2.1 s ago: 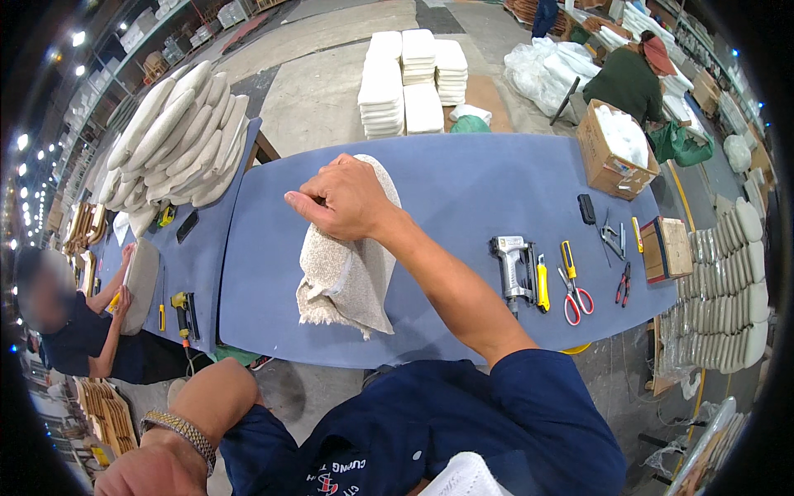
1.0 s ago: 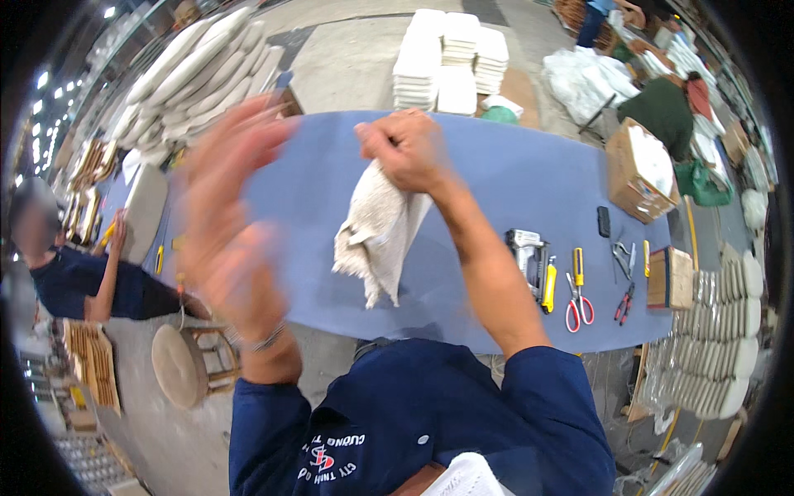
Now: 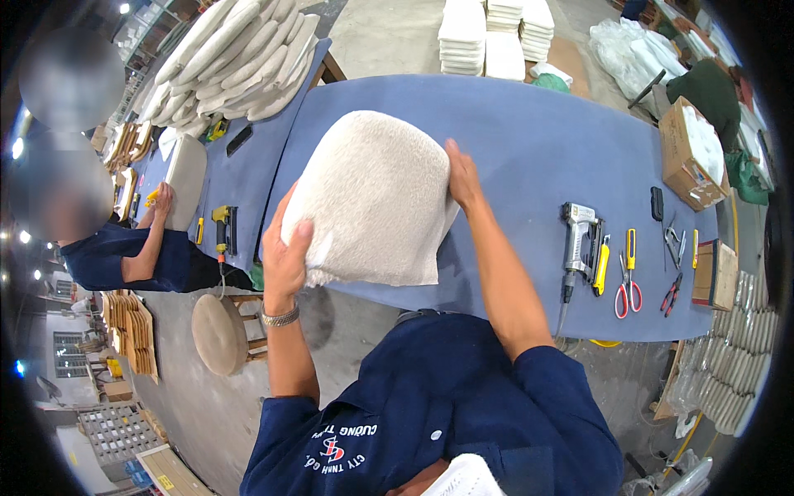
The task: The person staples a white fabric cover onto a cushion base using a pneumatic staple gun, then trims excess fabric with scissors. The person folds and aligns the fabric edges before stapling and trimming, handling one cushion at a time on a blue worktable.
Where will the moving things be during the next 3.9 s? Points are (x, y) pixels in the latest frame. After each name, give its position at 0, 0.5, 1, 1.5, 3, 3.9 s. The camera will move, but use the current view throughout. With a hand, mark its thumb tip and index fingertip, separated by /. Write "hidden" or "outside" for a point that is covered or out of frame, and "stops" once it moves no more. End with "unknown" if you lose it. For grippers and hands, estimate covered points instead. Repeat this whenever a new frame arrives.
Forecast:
cushion with white fabric cover: (372, 201) (369, 193) (331, 170) (333, 194) (379, 239) (463, 276)
left hand: (312, 218)/(305, 184) (283, 187)/(279, 157) (286, 148)/(294, 140) (273, 196)/(288, 191) (301, 243)/(307, 234) (358, 296)/(372, 309)
right hand: (449, 140)/(438, 157) (459, 221)/(462, 214) (392, 219)/(400, 189) (333, 241)/(319, 230) (452, 243)/(449, 242) (548, 246)/(533, 245)

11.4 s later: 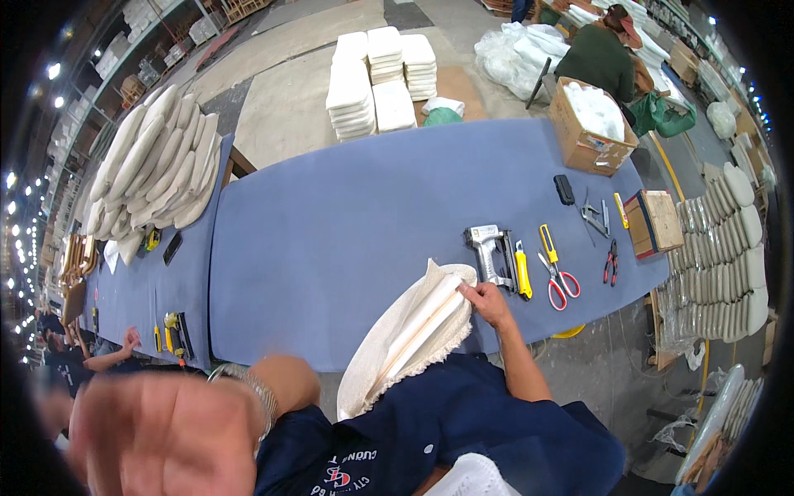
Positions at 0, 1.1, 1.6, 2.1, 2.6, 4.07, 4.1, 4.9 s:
cushion with white fabric cover: (406, 335) (427, 336) (441, 334) (440, 333) (437, 334) (417, 339) (421, 337) (415, 329)
right hand: (460, 287)/(463, 301) (483, 291)/(481, 299) (491, 289)/(493, 298) (488, 286)/(489, 297) (484, 285)/(484, 292) (467, 290)/(471, 306) stops

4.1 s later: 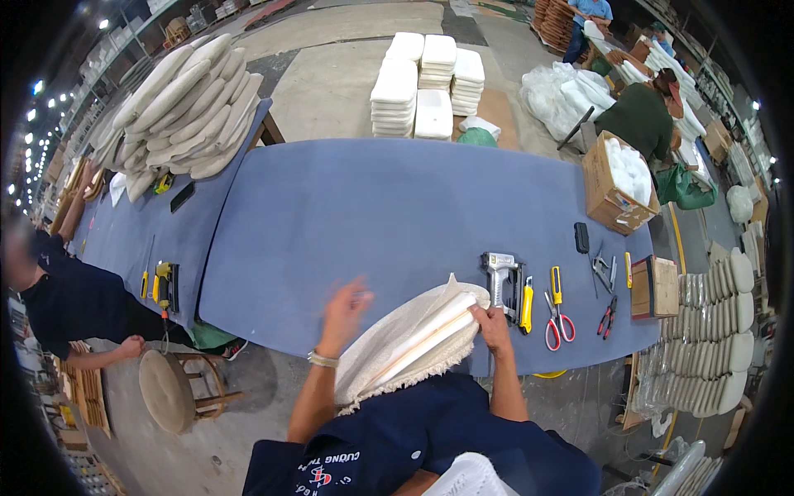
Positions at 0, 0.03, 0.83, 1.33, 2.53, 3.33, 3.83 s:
cushion with white fabric cover: (412, 343) (416, 343) (414, 334) (413, 334) (415, 349) (434, 328) (433, 328)
left hand: (359, 303)/(354, 286) (388, 302)/(382, 282) (445, 342)/(437, 300) (444, 340)/(437, 300) (451, 341)/(454, 294) (465, 325)/(465, 283) (464, 324)/(465, 285)
right hand: (472, 307)/(471, 323) (472, 307)/(471, 323) (471, 304)/(474, 324) (475, 302)/(470, 314) (429, 307)/(427, 299) (324, 400)/(321, 393) (327, 406)/(321, 401)

